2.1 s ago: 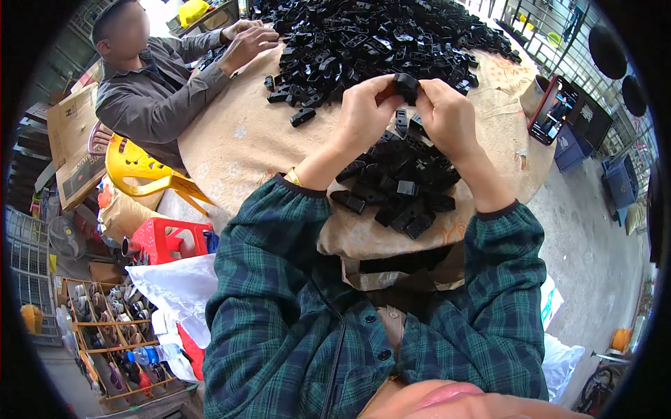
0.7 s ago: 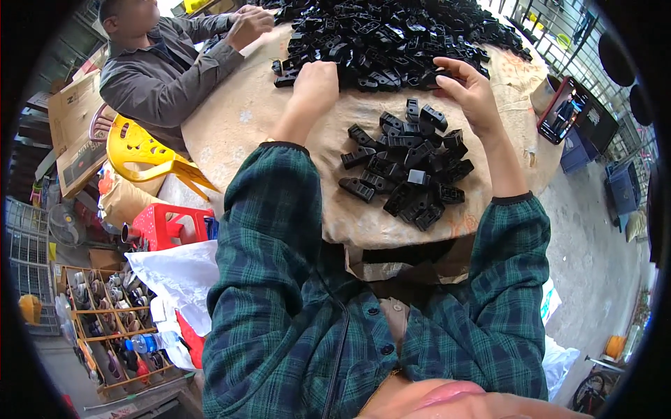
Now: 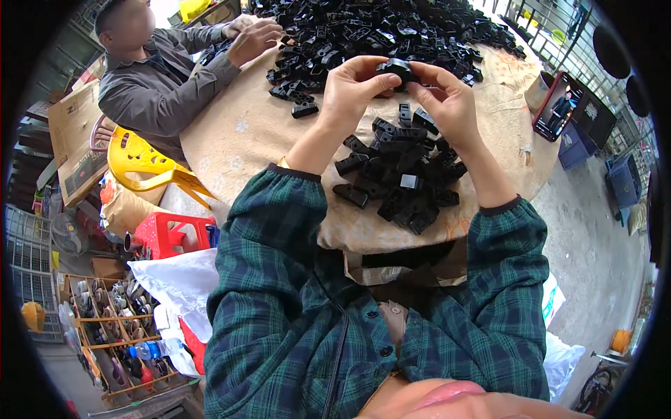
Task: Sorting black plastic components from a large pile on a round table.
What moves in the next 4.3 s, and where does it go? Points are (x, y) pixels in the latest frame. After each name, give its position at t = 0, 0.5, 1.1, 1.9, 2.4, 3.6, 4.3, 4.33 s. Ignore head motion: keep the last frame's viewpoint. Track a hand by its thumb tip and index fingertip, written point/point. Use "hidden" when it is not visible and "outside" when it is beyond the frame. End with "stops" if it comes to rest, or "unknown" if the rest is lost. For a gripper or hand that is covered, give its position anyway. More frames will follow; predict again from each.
black plastic buckle: (397, 71) (400, 80) (391, 86) hidden hidden hidden hidden hidden
black plastic buckle: hidden hidden hidden (404, 80) (397, 74) (387, 88) hidden hidden
left hand: (396, 78)/(390, 62) (396, 76)/(393, 59) (402, 107)/(405, 73) (351, 87)/(355, 79) (391, 77)/(392, 66) (399, 105)/(397, 64) (330, 103)/(327, 89) (333, 103)/(330, 88)
right hand: (411, 87)/(410, 65) (407, 90)/(405, 70) (438, 69)/(429, 61) (414, 93)/(413, 76) (407, 88)/(408, 70) (462, 59)/(459, 50) (446, 96)/(441, 82) (447, 98)/(443, 83)

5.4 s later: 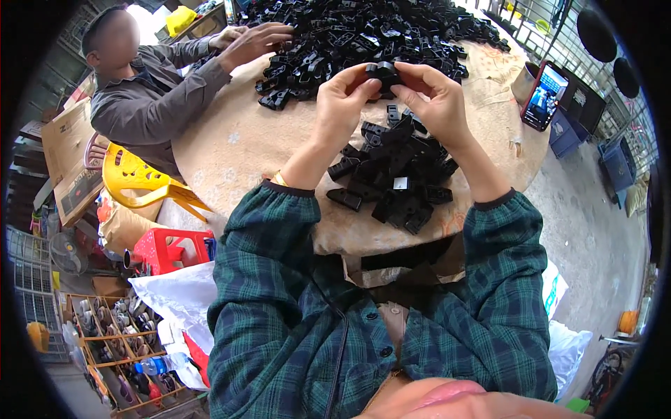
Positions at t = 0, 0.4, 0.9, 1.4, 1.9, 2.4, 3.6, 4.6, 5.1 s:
black plastic buckle: (385, 74) (379, 80) (371, 78) (388, 124) hidden hidden hidden hidden hidden
black plastic buckle: hidden hidden hidden (441, 75) (384, 64) (410, 59) (379, 79) hidden hidden
small black plastic clip: hidden hidden hidden hidden (390, 93) (378, 72) (367, 75) hidden hidden
left hand: (377, 81)/(375, 66) (386, 85)/(382, 69) (382, 89)/(376, 64) (412, 131)/(414, 113) (395, 95)/(392, 79) (371, 82)/(379, 72) (375, 81)/(375, 67) (360, 92)/(363, 83) (354, 105)/(354, 78)
right hand: (397, 90)/(396, 65) (395, 92)/(388, 71) (420, 57)/(420, 47) (438, 70)/(447, 63) (388, 69)/(386, 50) (414, 66)/(413, 40) (384, 91)/(380, 67) (443, 89)/(442, 73) (412, 91)/(407, 70)

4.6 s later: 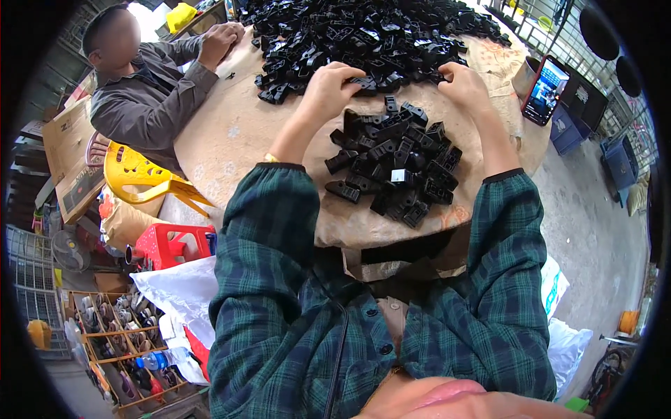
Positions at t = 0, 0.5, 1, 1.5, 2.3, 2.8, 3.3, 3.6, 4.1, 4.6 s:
black plastic buckle: hidden (405, 76) (398, 75) (380, 65) (374, 65) hidden hidden hidden hidden hidden
black plastic buckle: hidden hidden hidden (374, 92) (374, 92) (376, 97) (393, 58) (376, 68) stops
left hand: (361, 86)/(364, 77) (355, 99)/(355, 72) (356, 100)/(357, 84) (372, 72)/(373, 57) (373, 65)/(373, 51) (348, 95)/(341, 93) (364, 80)/(369, 75) (363, 76)/(367, 63) (370, 76)/(367, 59) (378, 72)/(377, 59)
right hand: (444, 83)/(443, 68) (413, 85)/(407, 65) (410, 82)/(406, 63) (396, 81)/(390, 56) (387, 80)/(383, 57) (381, 99)/(371, 90) (390, 71)/(389, 43) (381, 80)/(383, 65) (386, 83)/(386, 67) (386, 82)/(387, 67)

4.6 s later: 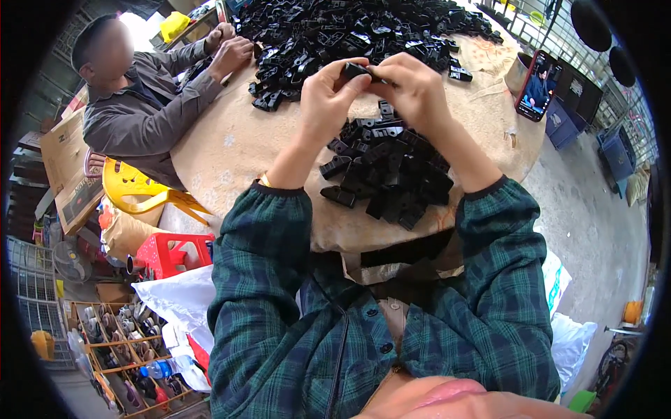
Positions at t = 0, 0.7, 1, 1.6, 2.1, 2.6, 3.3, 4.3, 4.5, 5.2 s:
black plastic buckle: hidden (387, 88) (380, 90) (372, 76) (370, 72) (373, 68) (378, 73) hidden hidden hidden
small heap of assembled black buckles: (387, 171) (387, 171) (387, 171) (387, 171) (387, 171) (387, 171) (387, 171) (415, 197) (422, 202) (423, 213)
left hand: (367, 77)/(366, 63) (356, 96)/(357, 87) (370, 106)/(372, 87) (366, 87)/(367, 72) (362, 82)/(362, 73) (372, 80)/(371, 72) (373, 74)/(373, 59) (414, 137)/(403, 124) (427, 145)/(423, 138) (453, 179)/(450, 154)
right hand: (375, 86)/(376, 71) (395, 91)/(385, 77) (381, 97)/(375, 81) (382, 85)/(376, 63) (378, 85)/(371, 62) (385, 78)/(376, 55) (377, 83)/(374, 49) (419, 149)/(410, 137) (432, 154)/(423, 142) (460, 168)/(445, 156)

